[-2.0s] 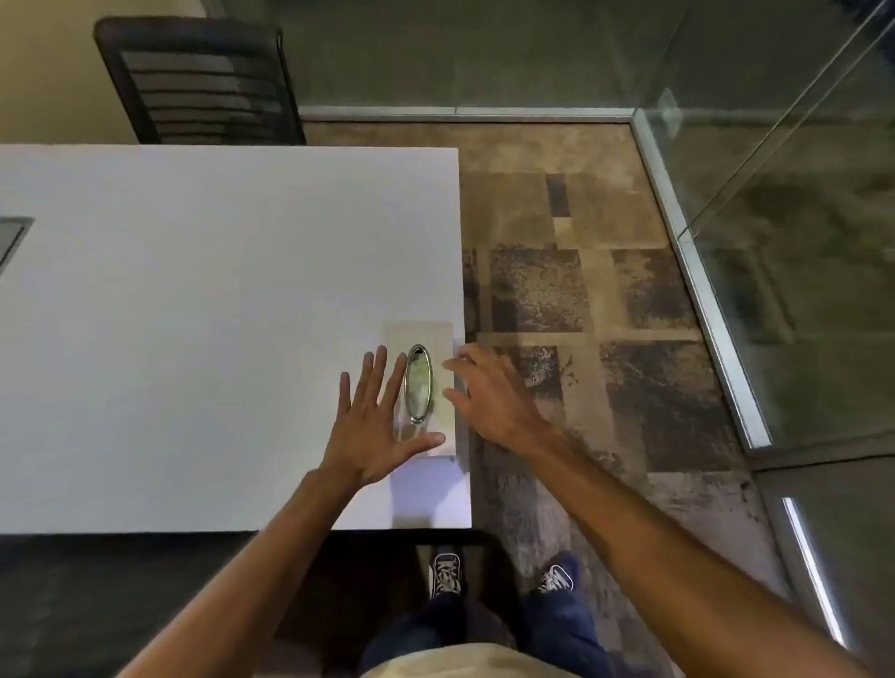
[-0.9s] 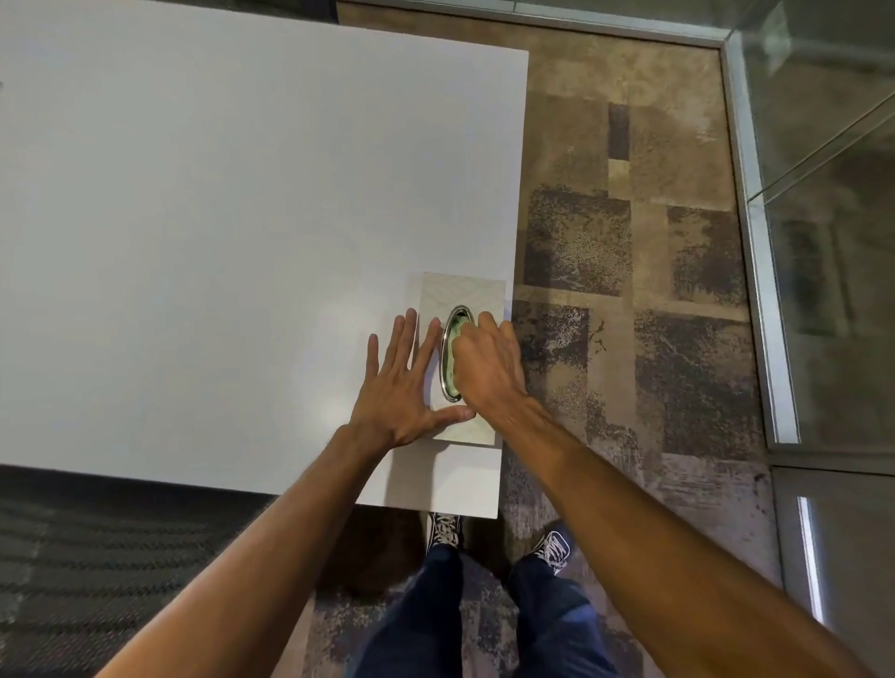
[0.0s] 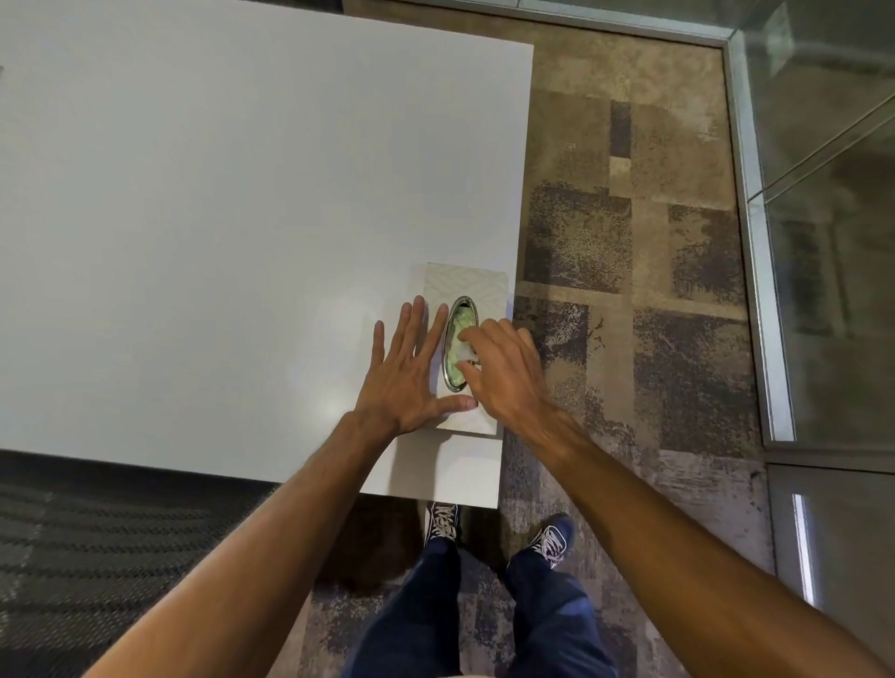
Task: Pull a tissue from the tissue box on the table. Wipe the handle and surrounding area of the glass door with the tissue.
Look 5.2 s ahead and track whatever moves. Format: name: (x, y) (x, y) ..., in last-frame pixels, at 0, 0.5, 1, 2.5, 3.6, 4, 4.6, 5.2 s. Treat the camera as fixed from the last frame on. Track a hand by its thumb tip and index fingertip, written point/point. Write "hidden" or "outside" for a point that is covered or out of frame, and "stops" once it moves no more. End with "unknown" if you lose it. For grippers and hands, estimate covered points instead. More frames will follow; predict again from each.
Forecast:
white paper tissue: (466, 352) (475, 355) (508, 337) outside hidden hidden hidden hidden
left hand: (476, 396)/(440, 307) (477, 398)/(434, 308) (486, 397)/(443, 309) outside unknown
right hand: (467, 366)/(467, 348) (480, 353)/(478, 356) (536, 340)/(542, 346) outside unknown

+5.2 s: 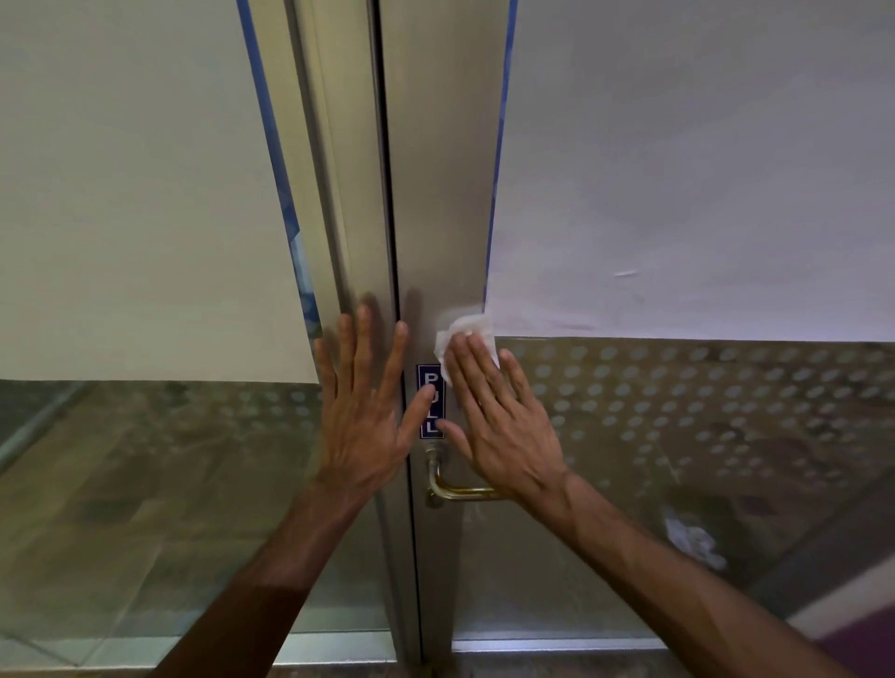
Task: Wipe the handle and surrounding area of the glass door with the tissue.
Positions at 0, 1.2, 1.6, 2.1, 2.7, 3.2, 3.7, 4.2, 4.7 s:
white paper tissue: (466, 340) (461, 400) (459, 369) (461, 349) (463, 356) (463, 417) (458, 385) (452, 351) (444, 424)
left hand: (430, 382)/(395, 320) (425, 379)/(392, 322) (421, 373)/(387, 318) (424, 375)/(390, 321) (420, 367)/(380, 317) stops
right hand: (443, 411)/(460, 345) (458, 465)/(460, 401) (436, 441)/(450, 374) (439, 415)/(456, 350) (437, 420)/(459, 359) (438, 483)/(457, 417) (436, 450)/(451, 387) (460, 418)/(449, 356) (467, 481)/(445, 422)

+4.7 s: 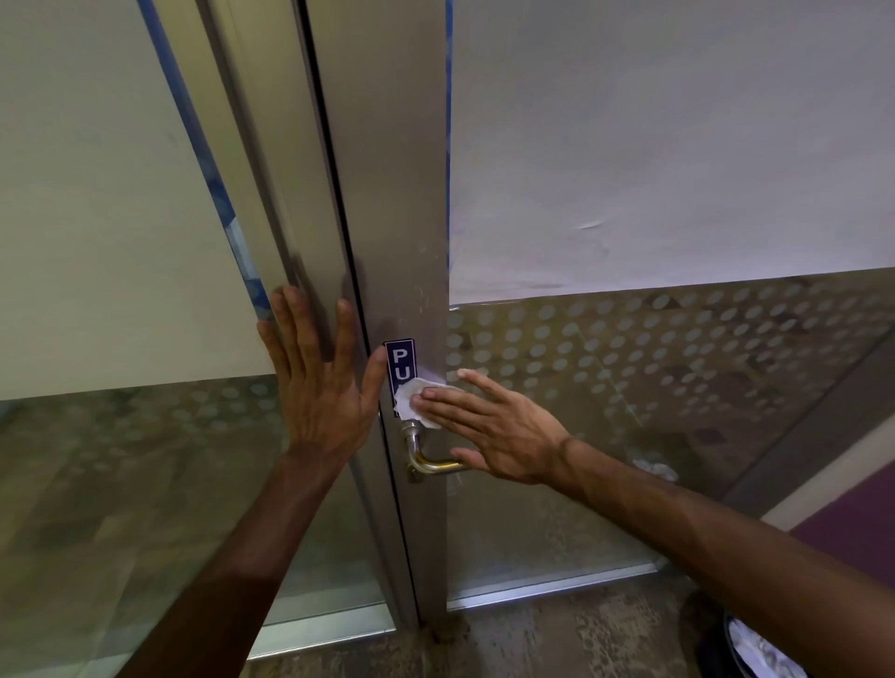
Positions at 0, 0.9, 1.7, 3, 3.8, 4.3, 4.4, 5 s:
white paper tissue: (418, 400) (423, 364) (418, 360) (416, 440) (419, 448) (449, 452) (466, 449) (420, 460)
left hand: (383, 343)/(334, 296) (380, 343)/(332, 296) (383, 349)/(338, 302) (384, 370)/(343, 321) stops
right hand: (448, 453)/(419, 398) (440, 432)/(426, 364) (436, 430)/(419, 359) (421, 446)/(418, 444) (424, 475)/(413, 473) (467, 468)/(442, 460) (482, 465)/(459, 457) (439, 475)/(422, 461)

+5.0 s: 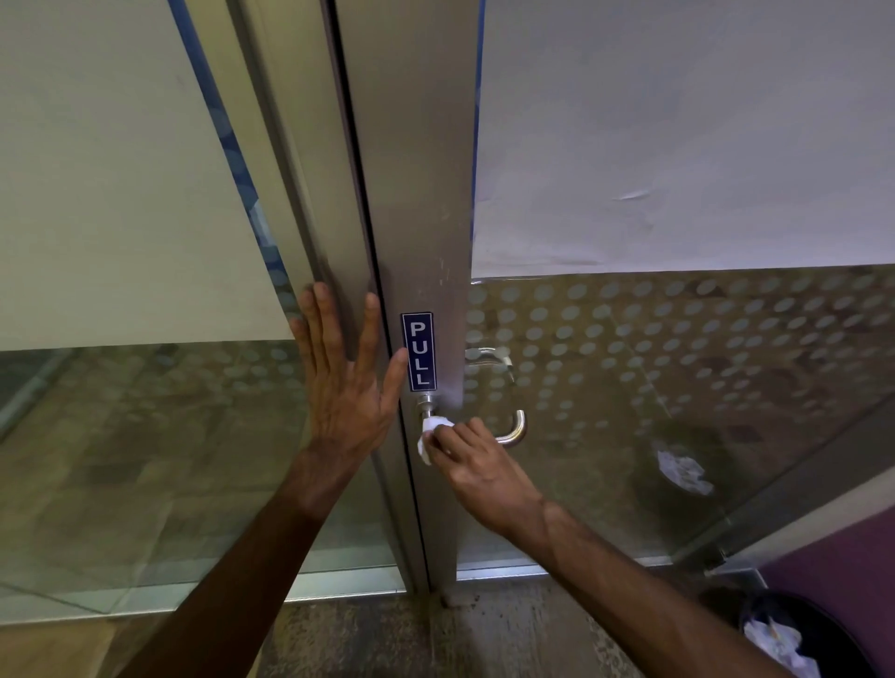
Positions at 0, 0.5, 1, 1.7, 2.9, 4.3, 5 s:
white paper tissue: (434, 436) (446, 431) (502, 427) (512, 420) (518, 418) (425, 429) (462, 433)
right hand: (452, 453)/(436, 438) (462, 450)/(445, 450) (520, 436)/(506, 415) (523, 427)/(513, 417) (527, 415)/(525, 418) (445, 467)/(432, 450) (472, 453)/(454, 451)

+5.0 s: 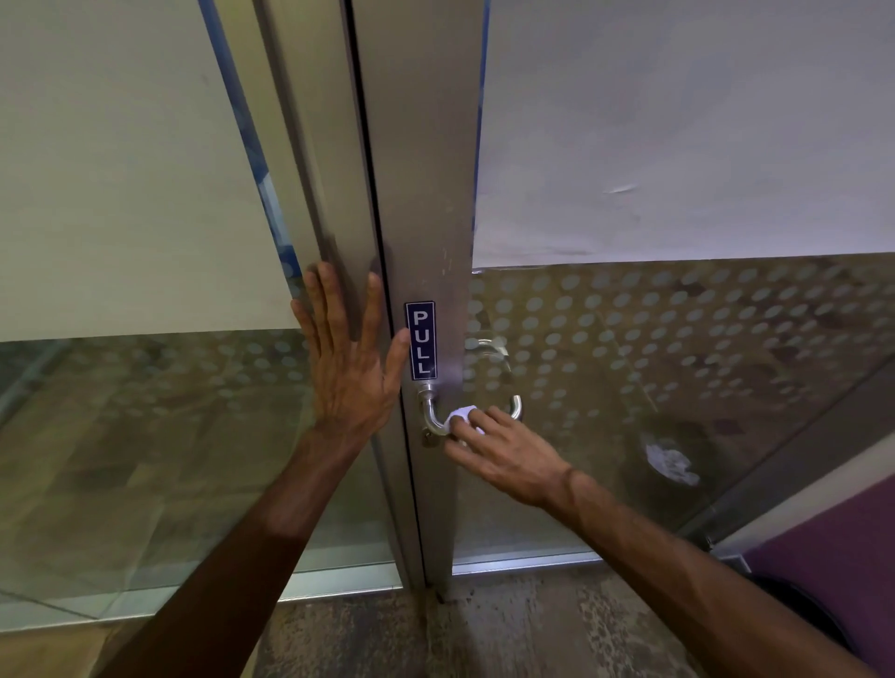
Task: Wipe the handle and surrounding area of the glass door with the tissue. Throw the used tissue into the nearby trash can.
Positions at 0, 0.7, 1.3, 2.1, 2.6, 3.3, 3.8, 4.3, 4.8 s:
white paper tissue: (463, 418) (518, 418) (506, 447) (547, 525) (570, 533) (644, 653) (862, 667) outside outside
left hand: (402, 323)/(363, 272) (410, 327)/(371, 276) (406, 330)/(365, 277) (530, 522)/(541, 523) (543, 521)/(578, 525) (640, 632)/(647, 617) outside/(778, 624) outside (876, 643)/(853, 592)
right hand: (473, 436)/(455, 435) (514, 412)/(525, 408) (506, 443)/(516, 441) (563, 507)/(566, 499) (585, 573)/(567, 551) (667, 667)/(656, 675) outside/(874, 667) outside outside

